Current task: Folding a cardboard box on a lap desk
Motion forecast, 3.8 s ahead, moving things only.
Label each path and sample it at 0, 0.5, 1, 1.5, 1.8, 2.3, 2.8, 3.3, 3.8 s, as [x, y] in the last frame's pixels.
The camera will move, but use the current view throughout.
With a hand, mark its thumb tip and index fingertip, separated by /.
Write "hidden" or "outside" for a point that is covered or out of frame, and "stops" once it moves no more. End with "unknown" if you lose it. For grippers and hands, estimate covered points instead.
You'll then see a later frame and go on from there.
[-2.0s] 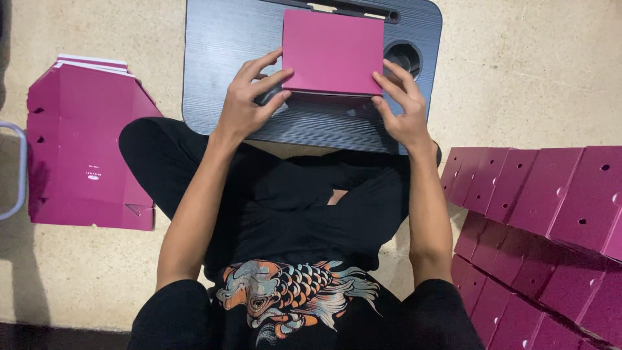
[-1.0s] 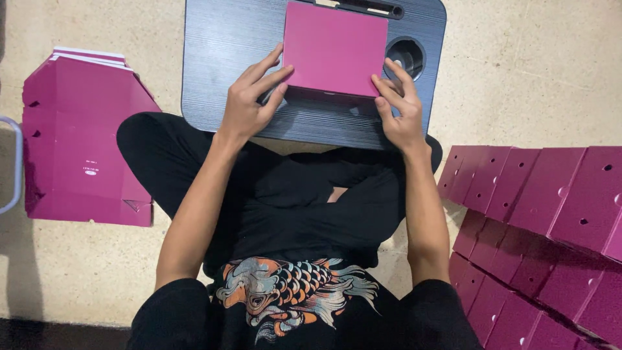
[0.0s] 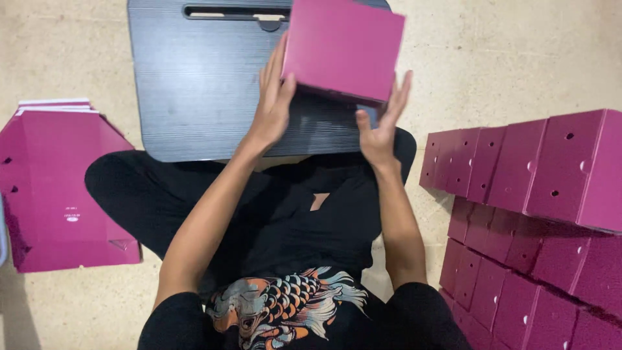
folded magenta cardboard box: [343, 51] [459, 65] [422, 82] [433, 91] [443, 102] [451, 110] [456, 107] [431, 128] [431, 128]
left hand: [290, 76]/[282, 36] [307, 43]/[316, 33] [212, 81]/[206, 59] [208, 81]/[203, 59] [208, 82]/[204, 59] [214, 80]/[208, 58] [211, 78]/[205, 57] [210, 79]/[200, 57] [21, 192]/[16, 185]
right hand: [363, 111]/[400, 76] [451, 83]/[484, 72] [423, 86]/[445, 73] [407, 100]/[428, 86] [420, 114]/[439, 97] [428, 120]/[450, 96] [429, 120]/[452, 89] [399, 59]/[418, 37] [327, 98]/[323, 82]

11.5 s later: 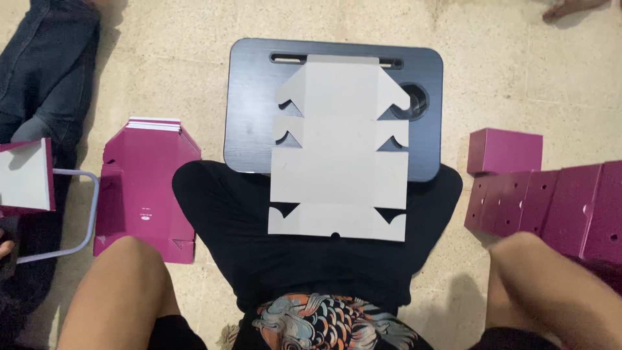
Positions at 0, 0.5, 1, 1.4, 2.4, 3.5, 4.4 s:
flat magenta and white box blank: [340, 151] [340, 151] [345, 158] [342, 153] [341, 149] [339, 166] [336, 171]

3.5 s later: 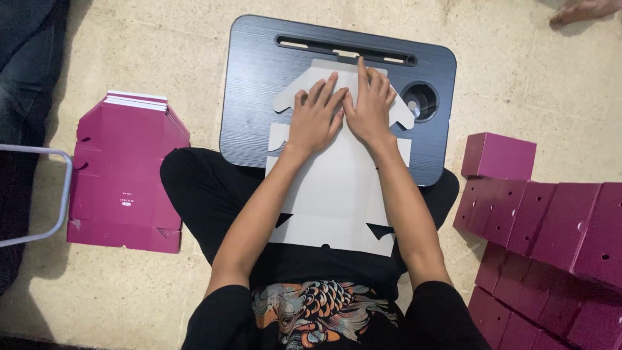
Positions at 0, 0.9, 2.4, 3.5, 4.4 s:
left hand: [343, 112]/[347, 89] [334, 102]/[331, 72] [334, 104]/[327, 71] [333, 103]/[330, 69] [330, 100]/[330, 69]
right hand: [347, 95]/[358, 62] [353, 94]/[352, 78] [344, 81]/[335, 70] [339, 85]/[341, 61] [353, 81]/[350, 62]

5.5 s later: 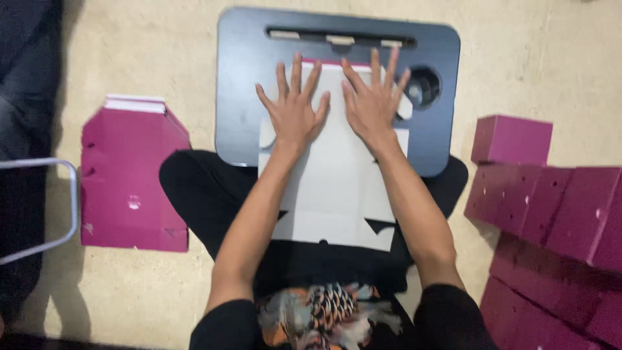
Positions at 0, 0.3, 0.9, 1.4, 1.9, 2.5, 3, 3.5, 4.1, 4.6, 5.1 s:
left hand: [328, 91]/[319, 58] [327, 90]/[314, 57] [325, 93]/[310, 58] [314, 88]/[307, 59] [354, 102]/[353, 85] [357, 94]/[362, 57] [356, 105]/[375, 88] [353, 90]/[365, 76] [355, 100]/[369, 79] stops
right hand: [343, 80]/[341, 60] [366, 83]/[367, 69] [323, 80]/[330, 51] [377, 83]/[378, 70] [383, 99]/[397, 87] [387, 101]/[405, 74] [384, 108]/[408, 72] [370, 114]/[370, 97] [375, 79]/[379, 69] [382, 64]/[404, 36] [382, 63]/[401, 37]

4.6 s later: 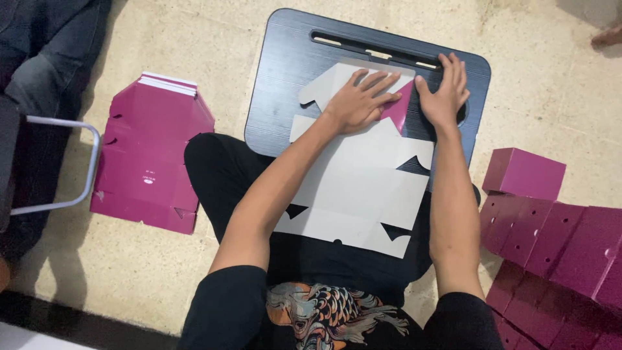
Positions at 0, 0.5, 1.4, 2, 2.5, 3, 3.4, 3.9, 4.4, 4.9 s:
right hand: [416, 77]/[440, 54] [417, 76]/[439, 54] [415, 74]/[438, 54] [408, 86]/[441, 53] [400, 109]/[434, 63] [403, 114]/[434, 63] [405, 73]/[449, 41] [398, 120]/[423, 75] [417, 73]/[453, 45] [406, 93]/[443, 55]

